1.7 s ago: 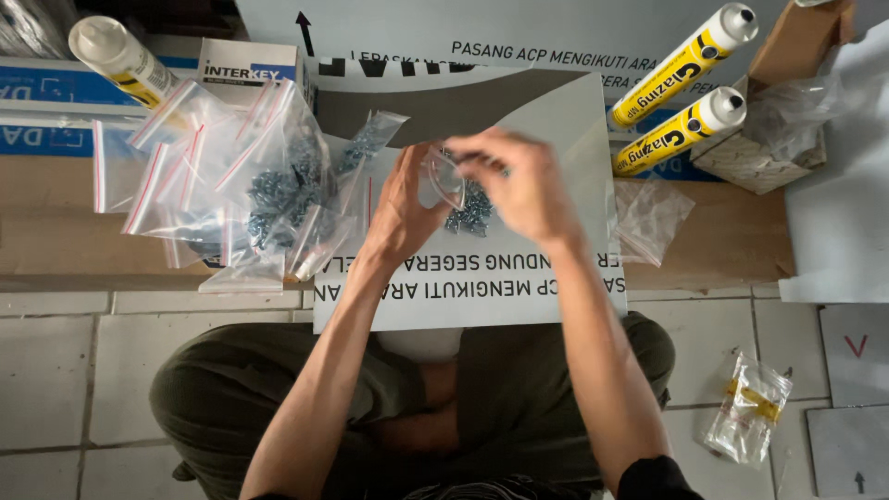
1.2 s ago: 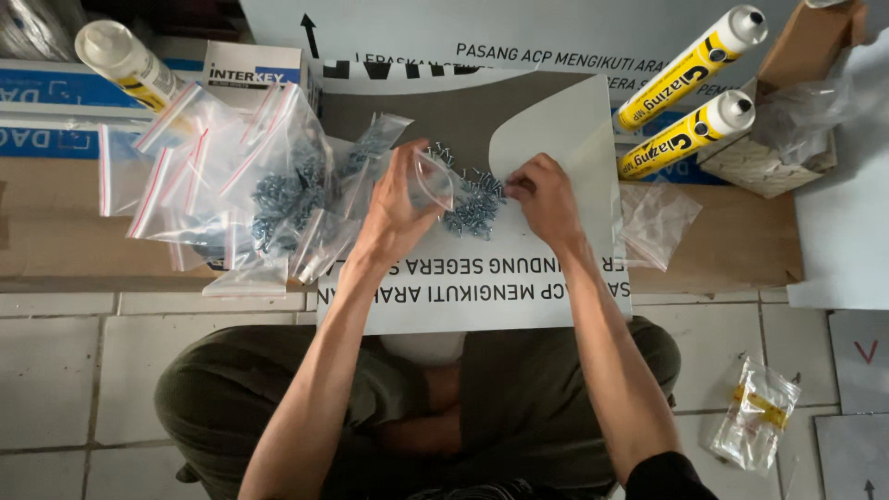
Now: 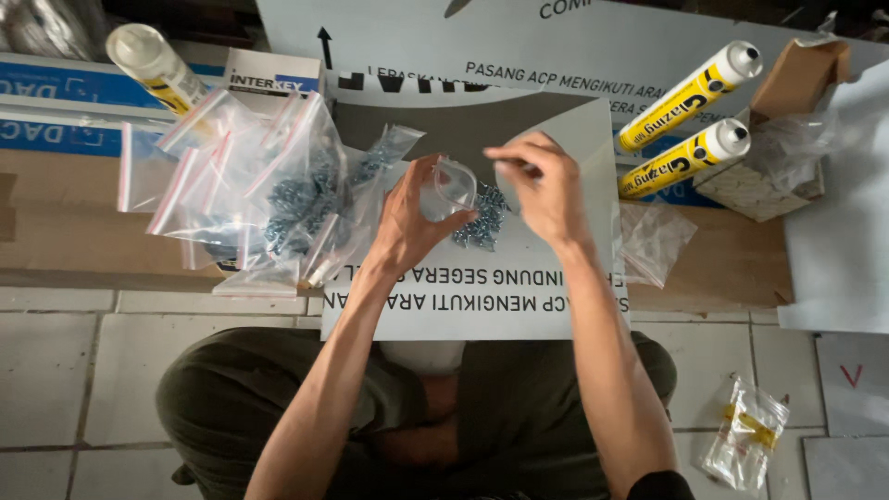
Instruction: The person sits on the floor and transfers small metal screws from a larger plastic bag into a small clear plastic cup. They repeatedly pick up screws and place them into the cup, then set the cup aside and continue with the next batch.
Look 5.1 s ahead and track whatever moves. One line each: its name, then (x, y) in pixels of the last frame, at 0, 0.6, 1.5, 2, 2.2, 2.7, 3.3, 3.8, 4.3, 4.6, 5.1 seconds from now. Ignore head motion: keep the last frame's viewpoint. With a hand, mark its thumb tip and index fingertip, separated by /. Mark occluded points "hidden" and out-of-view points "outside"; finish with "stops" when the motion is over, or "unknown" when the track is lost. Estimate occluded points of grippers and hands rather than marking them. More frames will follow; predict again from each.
right hand: (497, 166)/(487, 154) (505, 218)/(515, 210) (460, 191)/(464, 167) (514, 211)/(514, 192) (510, 211)/(512, 205) (467, 188)/(474, 166) (509, 225)/(504, 213) (527, 230)/(527, 226) (504, 203)/(508, 199) (510, 210)/(519, 207) (473, 189)/(477, 181)

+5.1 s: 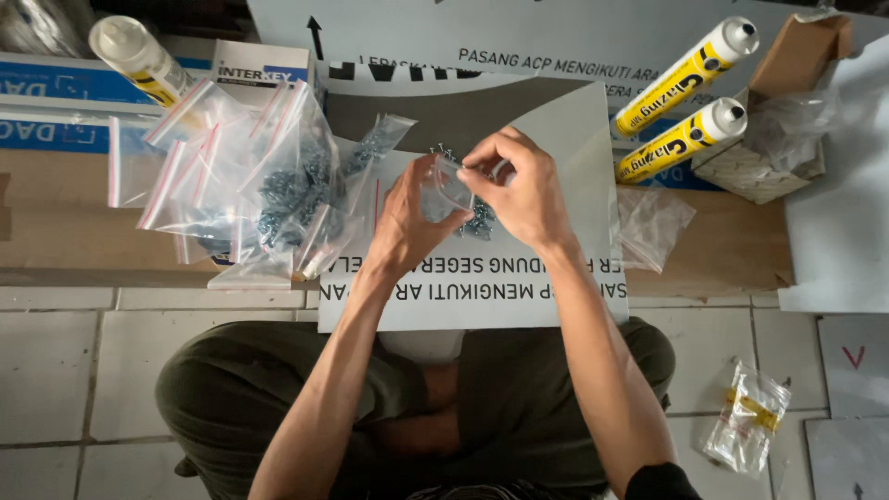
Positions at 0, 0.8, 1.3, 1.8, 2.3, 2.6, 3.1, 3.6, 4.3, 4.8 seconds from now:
right hand: (464, 174)/(468, 166) (504, 211)/(503, 192) (489, 207)/(487, 199) (480, 167)/(473, 152) (494, 193)/(478, 177) (499, 206)/(498, 206) (504, 211)/(506, 206) (508, 197)/(513, 192) (491, 235)/(491, 231) (470, 178)/(473, 174)

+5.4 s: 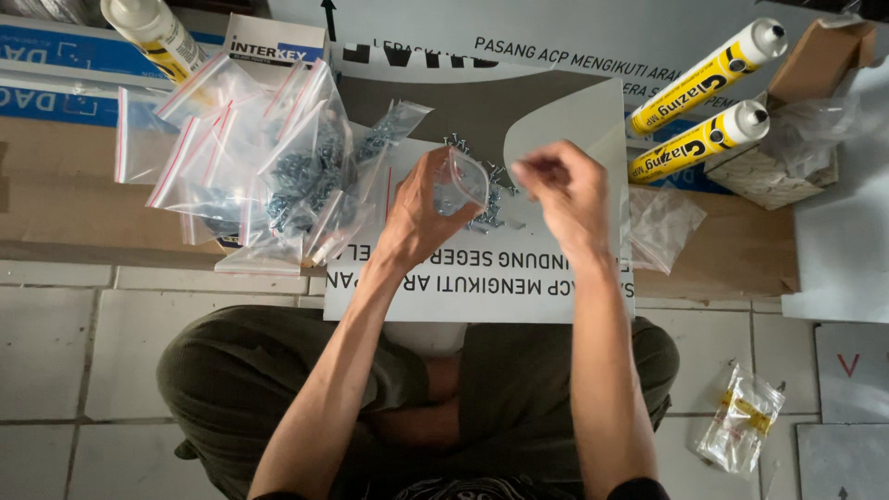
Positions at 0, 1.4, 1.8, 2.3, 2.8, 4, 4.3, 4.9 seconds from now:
right hand: (511, 164)/(521, 163) (521, 198)/(513, 177) (517, 210)/(507, 210) (516, 210)/(515, 210) (502, 168)/(502, 166) (530, 210)/(529, 210) (492, 182)/(486, 177) (496, 225)/(497, 231)

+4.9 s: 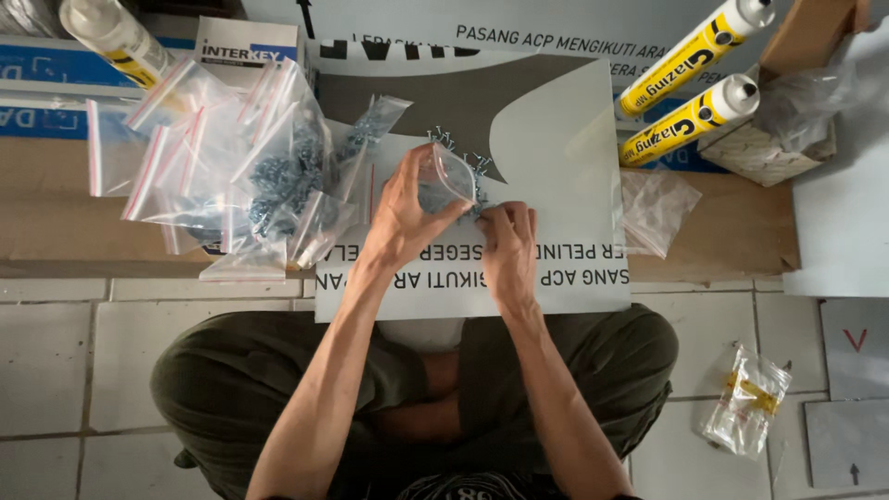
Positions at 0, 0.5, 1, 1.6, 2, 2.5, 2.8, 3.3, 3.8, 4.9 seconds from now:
right hand: (482, 218)/(483, 224) (496, 221)/(498, 217) (493, 166)/(494, 154) (490, 223)/(499, 211) (492, 204)/(496, 200) (481, 165)/(488, 158) (507, 182)/(501, 166) (481, 196)/(484, 189) (491, 164)/(492, 149) (480, 168)/(468, 156)

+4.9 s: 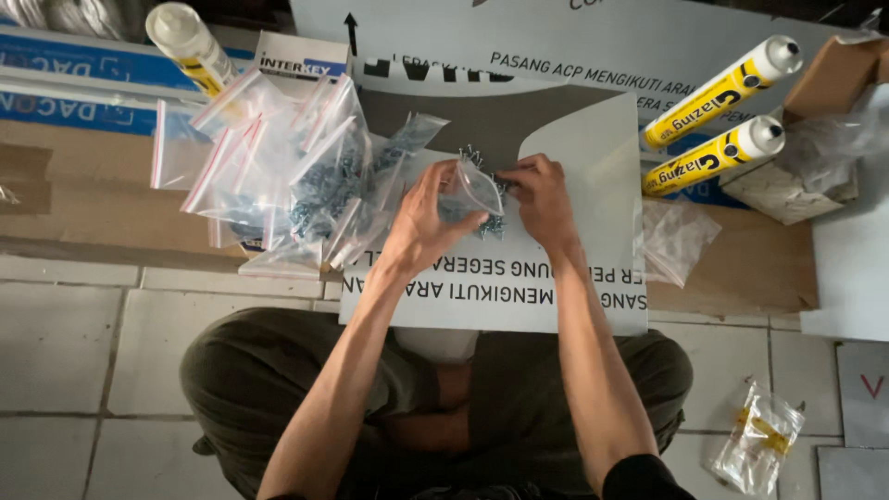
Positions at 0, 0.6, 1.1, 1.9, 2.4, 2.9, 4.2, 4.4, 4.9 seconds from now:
right hand: (510, 186)/(500, 174) (544, 200)/(541, 197) (497, 176)/(492, 167) (517, 211)/(517, 204) (503, 185)/(506, 173) (488, 187)/(482, 176) (504, 177)/(511, 166) (479, 189)/(481, 178) (532, 190)/(529, 176)

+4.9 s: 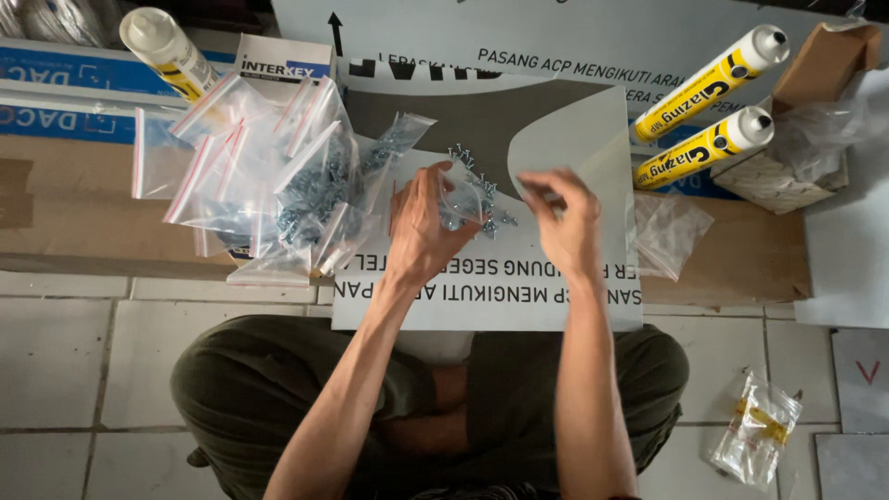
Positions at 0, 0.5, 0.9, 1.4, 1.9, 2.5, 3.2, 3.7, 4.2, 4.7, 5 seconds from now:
right hand: (521, 189)/(518, 176) (519, 220)/(518, 217) (492, 192)/(487, 184) (497, 252)/(499, 250) (506, 217)/(513, 211) (482, 247)/(491, 247) (508, 209)/(513, 210) (481, 234)/(496, 210) (491, 233)/(495, 232) (501, 232)/(504, 236) (516, 231)/(513, 232)

